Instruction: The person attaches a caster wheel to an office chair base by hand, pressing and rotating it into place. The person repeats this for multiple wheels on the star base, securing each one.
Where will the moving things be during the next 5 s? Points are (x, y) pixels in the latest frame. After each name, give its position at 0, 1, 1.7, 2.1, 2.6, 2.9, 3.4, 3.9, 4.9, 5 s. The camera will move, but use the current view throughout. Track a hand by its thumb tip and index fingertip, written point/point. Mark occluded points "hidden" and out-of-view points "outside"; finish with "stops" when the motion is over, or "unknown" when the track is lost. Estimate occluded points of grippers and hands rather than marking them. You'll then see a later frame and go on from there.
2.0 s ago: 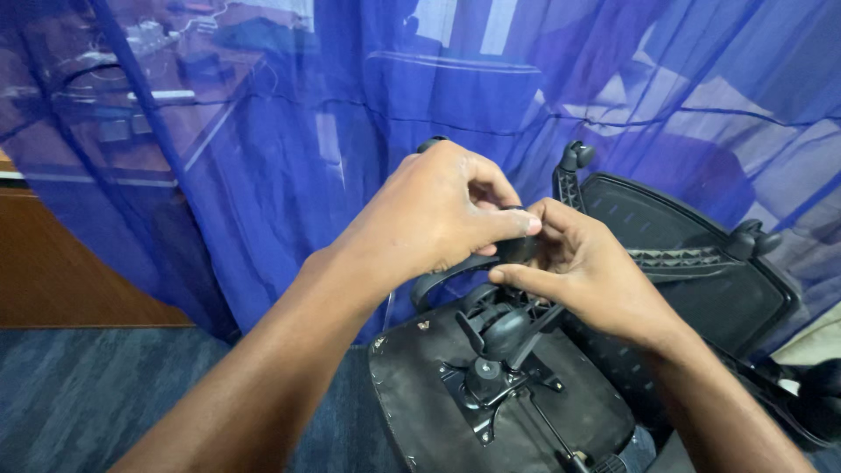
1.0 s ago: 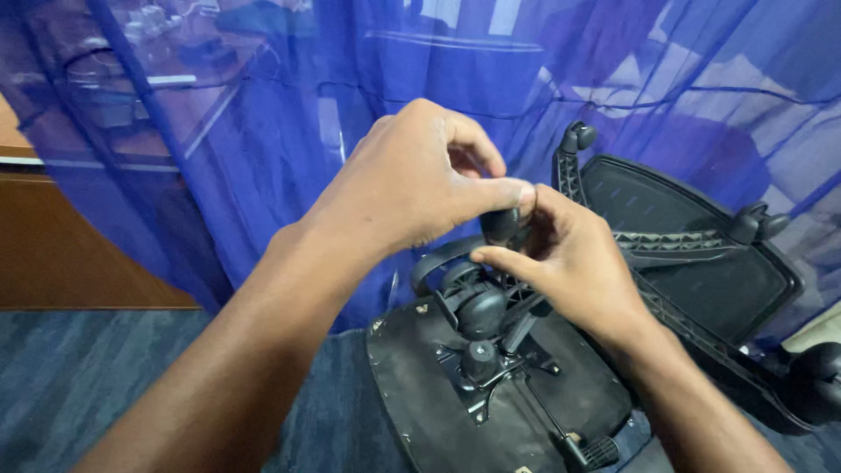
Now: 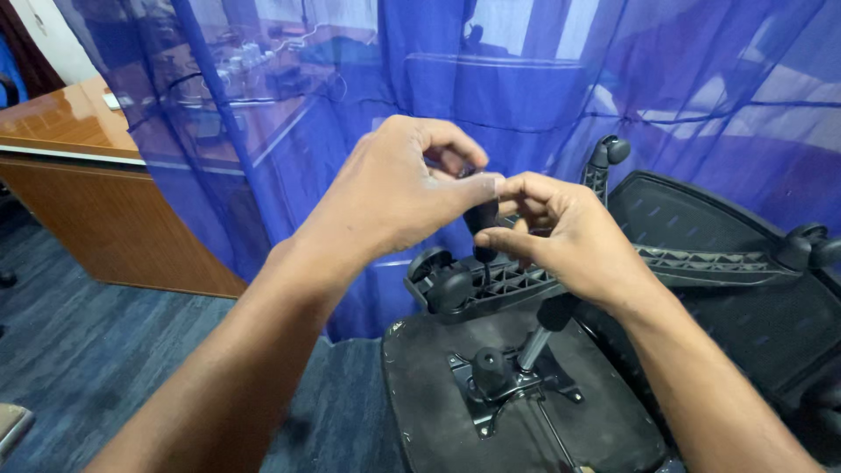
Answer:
black-handled screwdriver: (482, 223) (480, 226) (468, 218) (466, 217) (457, 213) (451, 216) (444, 209) (450, 214) (467, 224) (469, 229)
left hand: (484, 186)/(472, 170) (474, 188)/(450, 171) (473, 187)/(431, 185) (473, 188)/(473, 152) (458, 177)/(461, 161) (443, 190)/(440, 184) (433, 187)/(452, 163) (436, 200)/(463, 175) (454, 210)/(483, 187) (455, 217)/(495, 198)
right hand: (483, 239)/(483, 207) (480, 241)/(488, 221) (460, 244)/(483, 216) (458, 243)/(465, 219) (448, 237)/(461, 213) (440, 242)/(456, 219) (448, 239)/(456, 209) (445, 242)/(448, 183) (458, 255)/(459, 218) (468, 246)/(458, 241)

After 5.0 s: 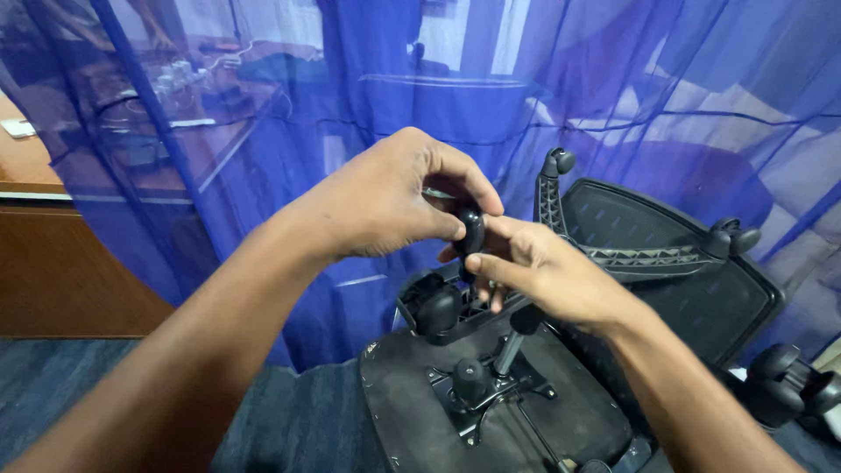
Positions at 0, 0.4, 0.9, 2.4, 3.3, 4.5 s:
black-handled screwdriver: (469, 244) (456, 233) (458, 221) (418, 229) (414, 227) (440, 225)
left hand: (460, 235)/(495, 215) (465, 220)/(466, 181) (462, 201)/(454, 175) (415, 207)/(428, 185) (388, 207)/(429, 180) (447, 193)/(448, 178)
right hand: (467, 260)/(455, 256) (437, 250)/(469, 231) (438, 235)/(450, 215) (416, 244)/(427, 222) (425, 262)/(422, 246) (436, 254)/(448, 249)

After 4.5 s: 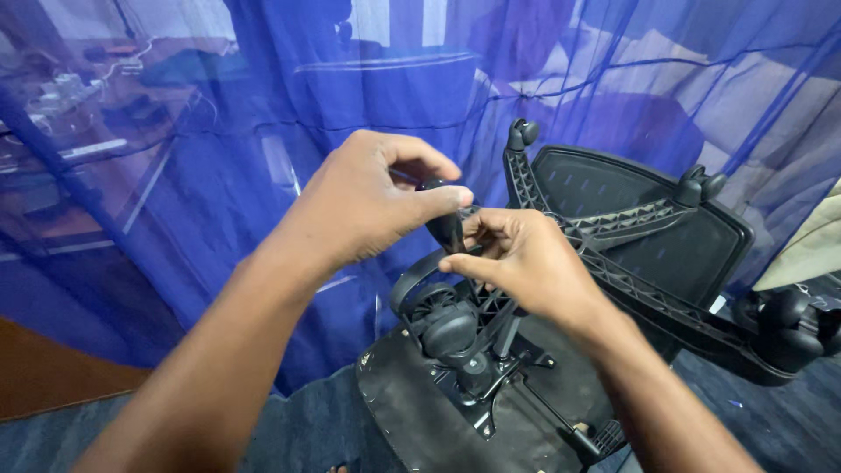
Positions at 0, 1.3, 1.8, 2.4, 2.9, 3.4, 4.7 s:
black-handled screwdriver: (449, 234) (443, 226) (434, 225) (444, 233) (439, 232) (438, 231) (432, 229)
left hand: (457, 201)/(451, 182) (435, 204)/(433, 181) (441, 192)/(424, 160) (442, 200)/(433, 182) (441, 214)/(449, 181) (426, 205)/(444, 185) (443, 202)/(453, 178)
right hand: (447, 264)/(457, 255) (437, 258)/(447, 240) (439, 260)/(447, 240) (446, 271)/(461, 267) (443, 268)/(448, 248) (455, 254)/(445, 242) (437, 263)/(454, 244)

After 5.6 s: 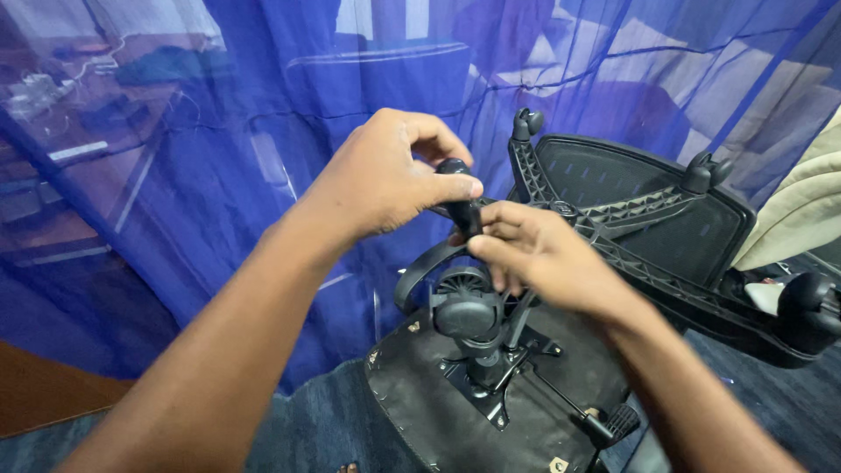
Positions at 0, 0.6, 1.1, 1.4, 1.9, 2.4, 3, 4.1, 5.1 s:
black-handled screwdriver: (467, 218) (473, 214) (467, 217) (496, 215) (489, 211) (481, 208) (486, 204) (500, 203) (487, 207)
left hand: (471, 191)/(460, 170) (473, 191)/(472, 171) (474, 190)/(463, 154) (502, 208)/(528, 155) (501, 182)/(510, 156) (486, 179)/(462, 166) (492, 179)/(496, 151) (511, 168)/(513, 150) (508, 170)/(501, 155)
right hand: (474, 246)/(462, 236) (472, 241)/(475, 215) (461, 244)/(484, 236) (495, 246)/(486, 227) (473, 241)/(488, 227) (469, 237)/(483, 222) (472, 231)/(495, 220) (495, 232)/(500, 222) (470, 241)/(496, 245)

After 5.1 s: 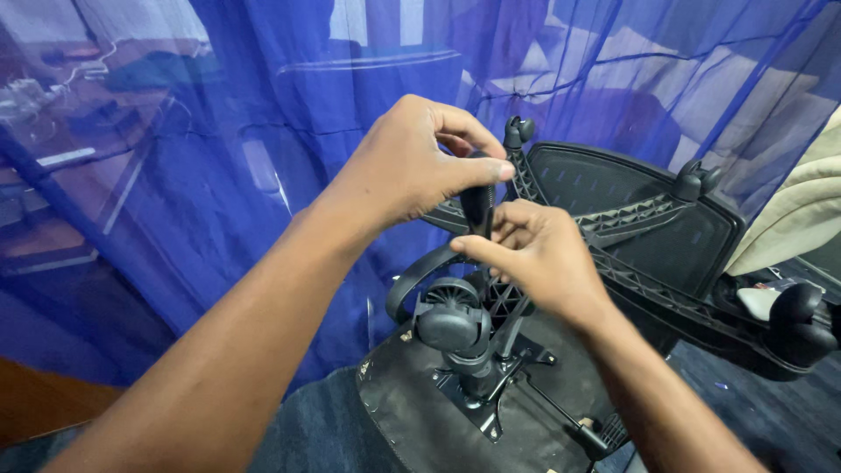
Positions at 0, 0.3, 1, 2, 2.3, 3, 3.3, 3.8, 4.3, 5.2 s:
black-handled screwdriver: (478, 214) (498, 224) (500, 226) (476, 220) (488, 214) (483, 219) (493, 222) (482, 226) (496, 217) (461, 203)
left hand: (498, 177)/(491, 162) (503, 207)/(532, 154) (492, 213)/(539, 166) (475, 210)/(494, 191) (486, 203)/(501, 175) (511, 179)/(508, 164) (498, 189)/(501, 148) (499, 195)/(489, 136) (503, 186)/(500, 161) (483, 175)/(472, 163)
right hand: (461, 248)/(487, 252) (491, 266)/(474, 257) (493, 268)/(472, 259) (462, 265)/(485, 253) (481, 256)/(491, 251) (471, 256)/(488, 249) (486, 260)/(467, 248) (473, 255)/(471, 235) (459, 244)/(486, 231) (445, 226)/(454, 188)

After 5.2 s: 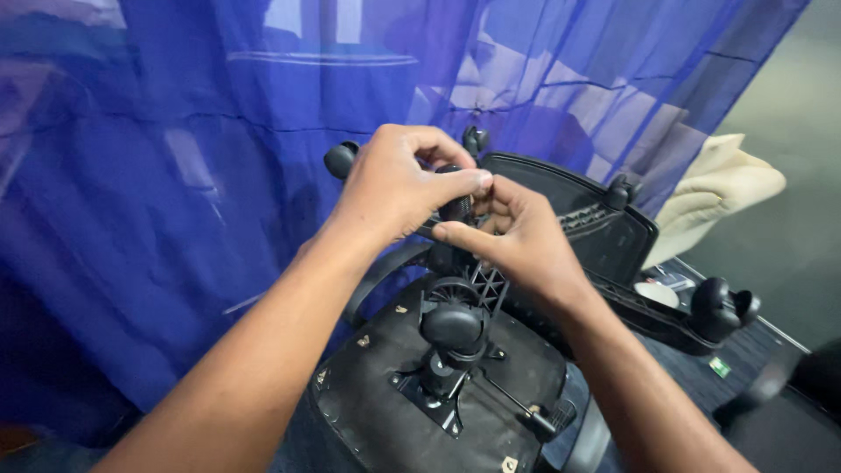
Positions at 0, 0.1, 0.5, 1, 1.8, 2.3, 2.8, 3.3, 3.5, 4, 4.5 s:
black-handled screwdriver: (453, 210) (456, 208) (492, 207) (531, 211) (589, 177) (606, 242) (606, 245) (595, 244) (574, 255) (579, 259) (585, 248)
left hand: (476, 185)/(460, 174) (470, 191)/(454, 177) (507, 176)/(490, 154) (542, 177)/(532, 157) (560, 215)/(559, 199) (571, 258)/(586, 236) (584, 252)/(595, 231) (578, 257)/(577, 233) (568, 268)/(577, 254) (568, 267)/(574, 246) (582, 267)/(574, 236)
right hand: (444, 232)/(446, 197) (443, 234)/(449, 202) (477, 230)/(483, 220) (537, 215)/(519, 193) (610, 171)/(607, 152) (624, 257)/(627, 231) (621, 257)/(626, 231) (620, 229)/(634, 247) (605, 261)/(629, 257) (603, 252)/(593, 267) (619, 227)/(619, 293)

